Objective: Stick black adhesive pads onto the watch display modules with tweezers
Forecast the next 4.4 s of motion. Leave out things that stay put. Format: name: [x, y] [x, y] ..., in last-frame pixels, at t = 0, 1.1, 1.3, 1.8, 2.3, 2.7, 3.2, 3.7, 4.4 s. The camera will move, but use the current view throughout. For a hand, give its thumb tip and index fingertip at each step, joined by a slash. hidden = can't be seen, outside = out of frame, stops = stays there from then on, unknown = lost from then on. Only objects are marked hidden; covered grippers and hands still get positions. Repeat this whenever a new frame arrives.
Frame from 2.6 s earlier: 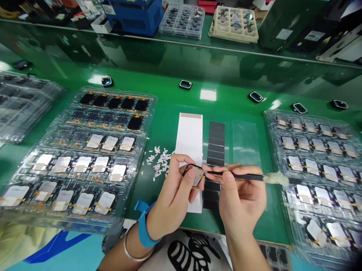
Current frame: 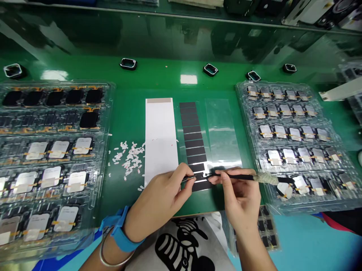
black tweezers with taped handle: [248, 178] [256, 180] [267, 187] [263, 196] [241, 188] [229, 174] [228, 170] [227, 168] [232, 179]
watch display module: [187, 179] [198, 180] [199, 184] [181, 171] [177, 169] [176, 167] [176, 165] stops
small black adhesive pad: hidden [211, 177] [217, 174] [190, 175] [177, 171] hidden hidden hidden hidden
left hand: [192, 181]/[193, 182] [195, 187]/[206, 182] [202, 183]/[206, 180] [187, 172]/[197, 157] [181, 170]/[188, 143] [181, 170]/[186, 142] [180, 170]/[184, 141] stops
right hand: [222, 174]/[228, 175] [228, 175]/[232, 177] [238, 177]/[246, 181] [218, 182]/[235, 188] [204, 177]/[213, 181] [205, 169]/[212, 173] [202, 164]/[209, 167] [202, 164]/[209, 165] [200, 171]/[208, 172]

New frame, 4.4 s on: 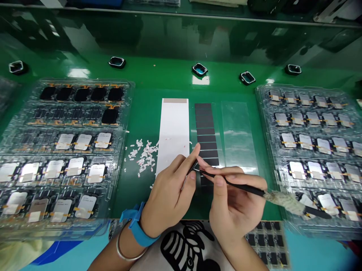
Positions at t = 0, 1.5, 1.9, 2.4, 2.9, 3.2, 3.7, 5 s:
black tweezers with taped handle: [256, 191] hidden hidden [246, 183] [254, 187] [255, 185] [214, 179] [198, 159]
watch display module: [192, 167] [173, 196] [40, 141] stops
watch display module: [110, 116] [110, 116] [110, 116] [110, 116] [110, 114] [100, 111] [176, 182] [166, 166]
left hand: [192, 170]/[200, 143] [165, 190]/[176, 178] [36, 135]/[42, 135] [114, 115]/[104, 111] [119, 114]/[107, 114] [111, 116]/[99, 120] [187, 184]/[185, 186] [172, 163]/[174, 164]

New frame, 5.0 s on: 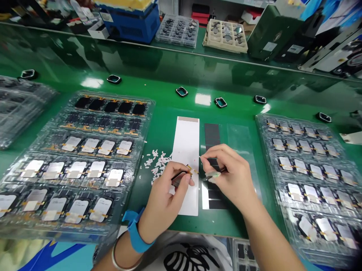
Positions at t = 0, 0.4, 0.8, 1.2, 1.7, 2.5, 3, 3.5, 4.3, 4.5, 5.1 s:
black tweezers with taped handle: [210, 172] [208, 168] [222, 191] [207, 193] [207, 176] [216, 170] [218, 177] [217, 176] [219, 114] stops
watch display module: [181, 176] [180, 178] [182, 177] [181, 176] [181, 177] [182, 178] [183, 179] [183, 179] [196, 183] stops
left hand: [187, 174]/[189, 175] [186, 177]/[187, 178] [187, 176]/[190, 177] [186, 176]/[190, 173] [185, 174]/[188, 176] [186, 176]/[186, 178] [184, 176]/[186, 178] [189, 177]/[186, 177] [197, 185]/[202, 177] stops
right hand: [206, 158]/[204, 160] [202, 159]/[196, 157] [202, 171]/[200, 168] [198, 175]/[192, 167] [201, 168]/[195, 169] [191, 173]/[190, 182] [191, 174]/[189, 181] [190, 174]/[188, 180] [202, 115]/[207, 116] stops

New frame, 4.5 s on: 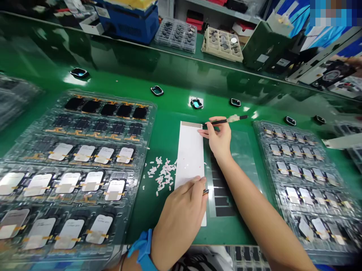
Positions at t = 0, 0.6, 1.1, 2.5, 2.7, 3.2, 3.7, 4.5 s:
black tweezers with taped handle: [223, 121] [223, 122] [221, 122] [242, 149] [225, 161] [286, 207] [268, 195] [253, 195]
watch display module: [204, 192] [204, 192] [205, 192] [183, 177] [193, 184] [194, 184] [199, 185] [199, 187]
small grey tape piece: hidden [200, 125] [195, 128] [215, 189] [217, 199] [217, 190] [215, 186] [202, 189]
left hand: [205, 194]/[210, 185] [205, 194]/[209, 186] [205, 194]/[209, 186] [198, 186]/[187, 172] [207, 194]/[198, 174] [213, 189]/[197, 177] [207, 185]/[203, 178] [198, 178]/[200, 180]
right hand: [207, 121]/[211, 120] [207, 121]/[211, 122] [203, 124]/[207, 124] [223, 174]/[223, 164] [221, 188]/[219, 186] [252, 197]/[269, 199] [243, 190]/[257, 191] [226, 188]/[241, 190]

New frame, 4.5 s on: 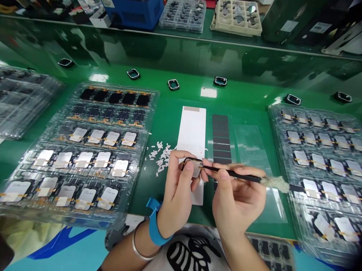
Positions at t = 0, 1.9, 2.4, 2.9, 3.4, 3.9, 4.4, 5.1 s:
black tweezers with taped handle: [249, 178] hidden [299, 195] [280, 192] [281, 192] [336, 220] [329, 261] [279, 205]
watch display module: [192, 168] [227, 231] hidden hidden hidden [217, 193] [205, 182] [205, 171]
small black adhesive pad: hidden hidden hidden [230, 188] [230, 189] [247, 194] [219, 189] hidden
left hand: [191, 158]/[194, 162] [236, 240]/[247, 239] [227, 223]/[234, 223] [225, 209]/[223, 216] [225, 208]/[225, 212] [224, 196]/[233, 193] [216, 184]/[229, 170] [208, 178]/[214, 148]

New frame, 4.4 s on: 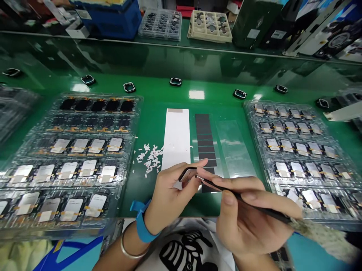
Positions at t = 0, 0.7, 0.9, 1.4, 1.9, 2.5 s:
black tweezers with taped handle: [271, 213] [242, 181] stops
watch display module: [188, 174] [187, 164] stops
left hand: [198, 175]/[208, 160] [190, 170]/[194, 143] [190, 169]/[193, 143] [189, 168]/[193, 143] [190, 168]/[195, 143] [191, 166]/[197, 141]
right hand: [218, 192]/[250, 197] [212, 171]/[226, 173] stops

